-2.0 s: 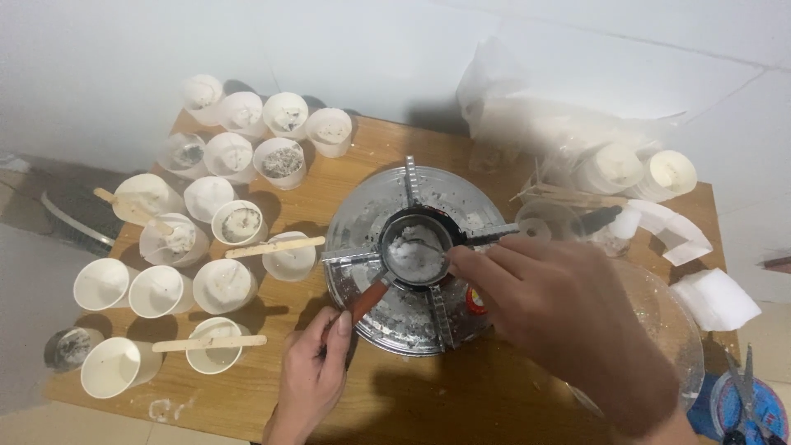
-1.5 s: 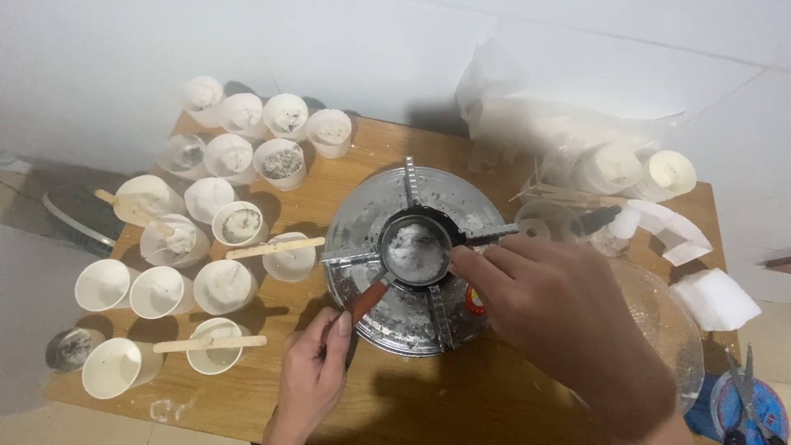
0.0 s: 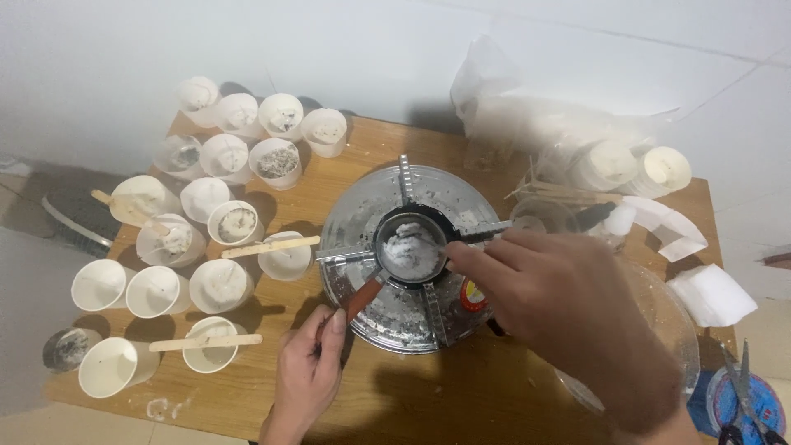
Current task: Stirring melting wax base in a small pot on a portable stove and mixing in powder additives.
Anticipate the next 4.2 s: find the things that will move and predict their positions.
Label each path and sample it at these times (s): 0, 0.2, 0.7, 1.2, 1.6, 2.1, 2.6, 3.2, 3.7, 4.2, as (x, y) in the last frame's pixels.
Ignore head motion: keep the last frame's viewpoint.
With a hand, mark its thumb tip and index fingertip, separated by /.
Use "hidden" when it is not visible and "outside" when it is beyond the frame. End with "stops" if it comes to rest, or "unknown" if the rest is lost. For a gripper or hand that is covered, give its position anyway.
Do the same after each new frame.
small metal spoon: (439, 248) (445, 241) (443, 246) (442, 239) (430, 262) (432, 284) (431, 289) (435, 258) (430, 272) (427, 280)
right hand: (487, 264)/(457, 259) (511, 260)/(464, 249) (471, 265)/(464, 257) (461, 256)/(470, 259) (442, 290)/(446, 279) (451, 339)/(445, 311) (459, 335)/(447, 306) (455, 271)/(447, 259) (459, 297)/(451, 287) (456, 307)/(442, 290)

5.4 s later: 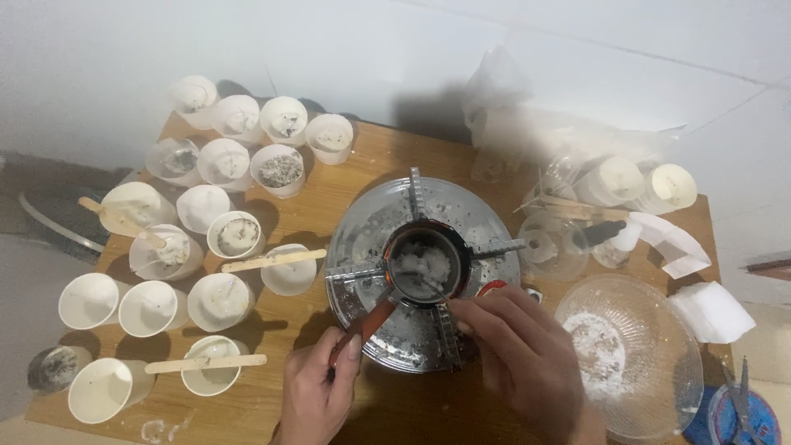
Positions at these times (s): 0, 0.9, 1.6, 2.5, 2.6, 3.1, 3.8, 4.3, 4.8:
small metal spoon: (441, 297) (448, 286) (472, 286) (459, 293) (460, 284) (457, 290) (448, 300) (449, 295) (458, 290)
right hand: (469, 324)/(454, 308) (476, 315)/(464, 298) (518, 299)/(509, 317) (496, 337)/(491, 320) (494, 321)/(485, 304) (489, 328)/(481, 310) (488, 329)/(469, 318) (492, 333)/(470, 308) (487, 318)/(484, 307)

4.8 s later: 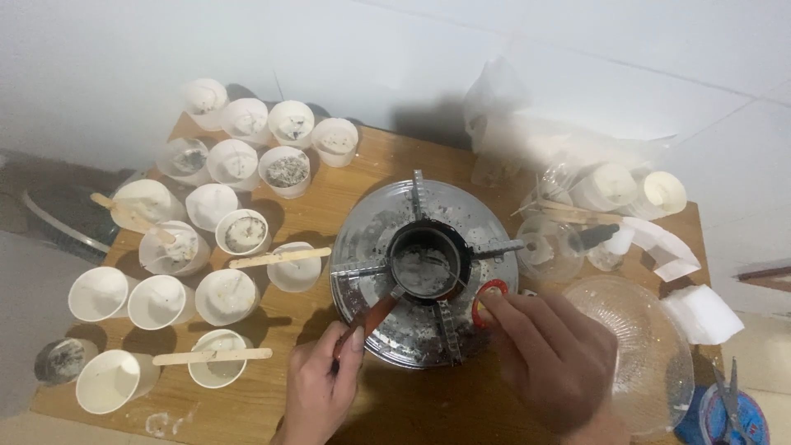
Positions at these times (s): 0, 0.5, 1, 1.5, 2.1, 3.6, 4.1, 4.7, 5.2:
small metal spoon: (461, 283) (464, 313) (457, 342) (460, 319) (463, 296) (462, 292) (453, 289) (455, 283) (460, 308)
left hand: (357, 337)/(352, 353) (349, 335)/(348, 352) (353, 342)/(352, 372) (354, 341)/(353, 371) (355, 340)/(349, 366) (353, 338)/(346, 371) (352, 341)/(346, 369) stops
right hand: (488, 310)/(486, 300) (497, 336)/(491, 329) (476, 344)/(472, 349) (483, 316)/(476, 321) (484, 293)/(486, 306) (489, 300)/(486, 302) (475, 283)/(475, 299) (473, 283)/(477, 289) (489, 322)/(483, 316)

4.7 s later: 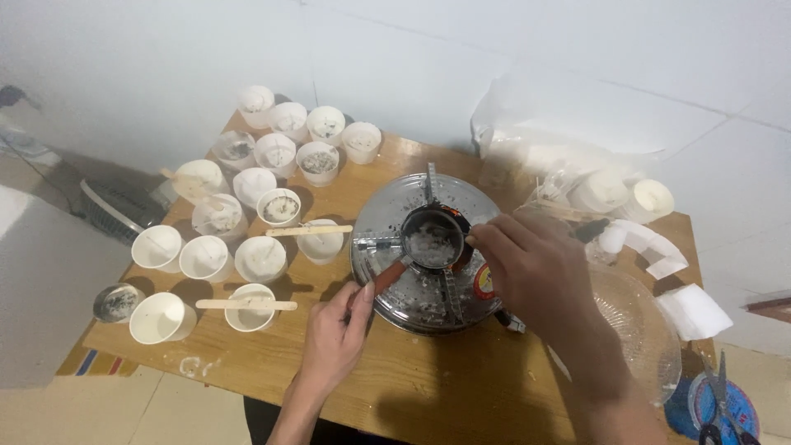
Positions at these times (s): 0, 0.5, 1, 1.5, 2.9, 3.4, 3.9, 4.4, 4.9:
small metal spoon: (460, 235) (463, 248) (459, 249) (459, 237) (461, 231) (450, 248) (451, 249) (471, 237) (461, 229)
right hand: (475, 234)/(478, 240) (487, 259)/(482, 255) (479, 252)/(472, 253) (473, 240)/(467, 240) (475, 233)/(480, 244) (501, 254)/(464, 259) (497, 257)/(466, 253) (491, 241)/(492, 232) (474, 228)/(474, 225)

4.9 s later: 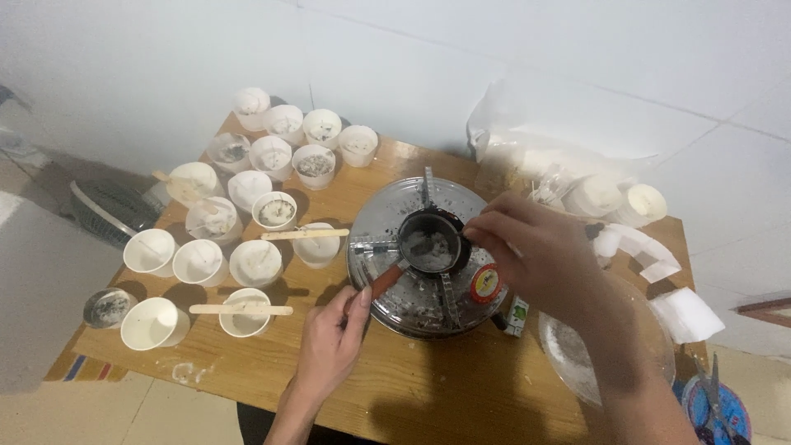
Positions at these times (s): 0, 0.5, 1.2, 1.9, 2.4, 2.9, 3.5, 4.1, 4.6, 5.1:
small metal spoon: (459, 232) (450, 234) (450, 259) (445, 262) (449, 253) (449, 250) (456, 255) (450, 257) (450, 244) (464, 248)
right hand: (472, 232)/(472, 229) (467, 238)/(464, 234) (471, 262)/(469, 261) (471, 261)/(458, 267) (467, 259)/(461, 256) (463, 258)/(461, 263) (484, 259)/(469, 262) (475, 267)/(458, 273) (474, 258)/(465, 254) (501, 254)/(478, 262)

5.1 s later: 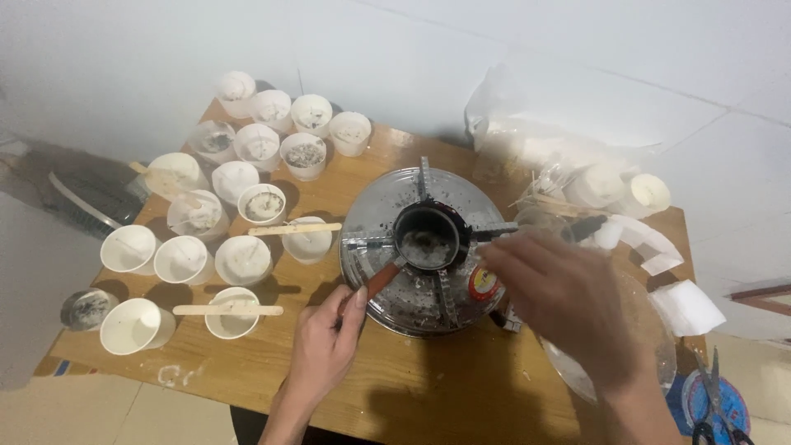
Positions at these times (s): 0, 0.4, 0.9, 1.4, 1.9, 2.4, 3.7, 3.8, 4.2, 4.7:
small metal spoon: (463, 247) (464, 238) (447, 230) (456, 243) (458, 245) (444, 266) (451, 221) (451, 223) (443, 228) (450, 235)
right hand: (502, 254)/(478, 263) (491, 231)/(498, 253) (465, 222)/(474, 242) (487, 240)/(473, 281) (480, 269)/(484, 260) (463, 283)/(463, 279) (463, 219)/(476, 233) (469, 220)/(479, 230) (456, 227)/(463, 233) (464, 231)/(474, 243)

